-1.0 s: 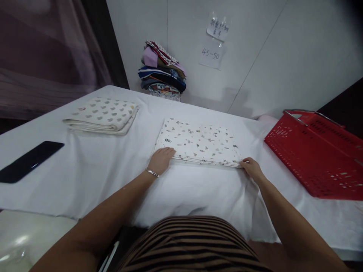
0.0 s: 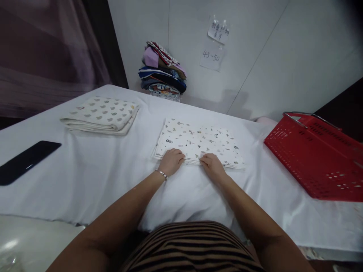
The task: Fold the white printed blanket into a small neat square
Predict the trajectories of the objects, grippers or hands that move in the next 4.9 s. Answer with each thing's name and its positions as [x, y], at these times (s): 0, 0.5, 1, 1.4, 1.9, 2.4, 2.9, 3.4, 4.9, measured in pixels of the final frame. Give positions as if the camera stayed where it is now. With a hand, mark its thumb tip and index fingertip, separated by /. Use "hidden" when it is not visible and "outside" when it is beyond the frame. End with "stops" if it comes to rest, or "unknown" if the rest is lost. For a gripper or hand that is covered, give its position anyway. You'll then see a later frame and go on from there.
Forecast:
right hand: [201, 161]/[199, 162] [202, 163]/[199, 162] [202, 161]/[198, 161] [201, 164]/[198, 162] [201, 162]/[198, 162] [200, 161]/[197, 161] [199, 162]/[196, 162] [198, 162]/[196, 162] [194, 162]/[192, 158]

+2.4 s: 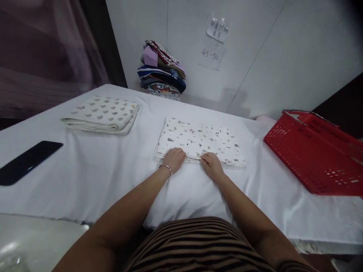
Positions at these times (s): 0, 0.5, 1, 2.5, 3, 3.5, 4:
left hand: [186, 156]/[185, 158] [184, 157]/[184, 160] [184, 158]/[183, 160] [186, 156]/[184, 158] [188, 159]/[189, 155] [186, 158]/[187, 158] [176, 158]/[178, 157]
right hand: [201, 160]/[199, 159] [200, 160]/[198, 160] [200, 160]/[198, 160] [196, 161]/[194, 157] [196, 158]/[194, 158] [192, 160]/[190, 155] [190, 160]/[187, 159]

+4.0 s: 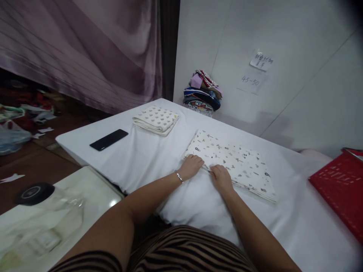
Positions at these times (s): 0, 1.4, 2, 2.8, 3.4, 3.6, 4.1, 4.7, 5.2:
left hand: [200, 165]/[202, 165] [186, 154]/[183, 156] [185, 155]/[182, 157] [187, 157]/[182, 156] [188, 158]/[184, 156] [188, 158]/[183, 156] [187, 158]/[185, 157] [186, 158]/[184, 158] [185, 157]/[181, 159]

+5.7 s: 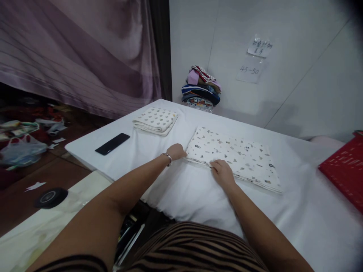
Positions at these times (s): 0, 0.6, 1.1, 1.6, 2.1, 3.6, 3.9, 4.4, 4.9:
left hand: [185, 156]/[182, 155] [186, 154]/[186, 152] [193, 159]/[192, 161] [191, 160]/[191, 162] [192, 164]/[193, 162] [189, 157]/[193, 156] [189, 156]/[193, 156] [184, 155]/[189, 155] [191, 157]/[195, 152]

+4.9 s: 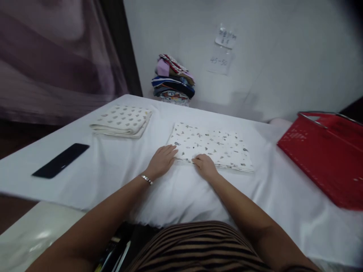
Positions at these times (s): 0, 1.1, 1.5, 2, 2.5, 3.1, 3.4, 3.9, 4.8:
left hand: [172, 158]/[176, 151] [175, 161]/[177, 151] [176, 161]/[177, 152] [176, 161]/[177, 152] [174, 161]/[174, 153] [187, 144]/[185, 137] [188, 139]/[184, 132] [199, 137]/[197, 131] [189, 131]/[185, 124]
right hand: [195, 162]/[191, 162] [248, 165]/[253, 170] [249, 160]/[254, 164] [248, 165]/[255, 170] [253, 163]/[255, 164] [235, 154]/[233, 149] [221, 144]/[221, 138] [205, 138]/[204, 132] [217, 136]/[218, 131]

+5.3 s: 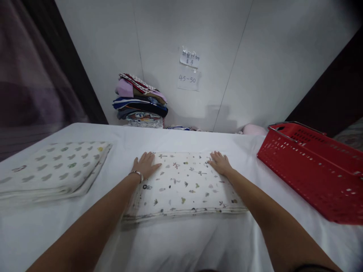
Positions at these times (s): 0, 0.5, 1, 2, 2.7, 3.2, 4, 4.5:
white blanket with small prints: [183, 184] [183, 184] [183, 184] [183, 184] [191, 184] stops
left hand: [160, 165]/[155, 156] [168, 170]/[163, 160] [173, 189]/[171, 174] [160, 197]/[158, 184] [186, 213]/[186, 208] [190, 212]/[190, 210] [189, 208]/[190, 211] [191, 216]/[191, 212]
right hand: [209, 162]/[211, 155] [197, 168]/[197, 160] [189, 191]/[186, 176] [223, 186]/[221, 177] [207, 212]/[203, 205] [204, 209]/[202, 208] [206, 211]/[204, 211] [205, 216]/[201, 210]

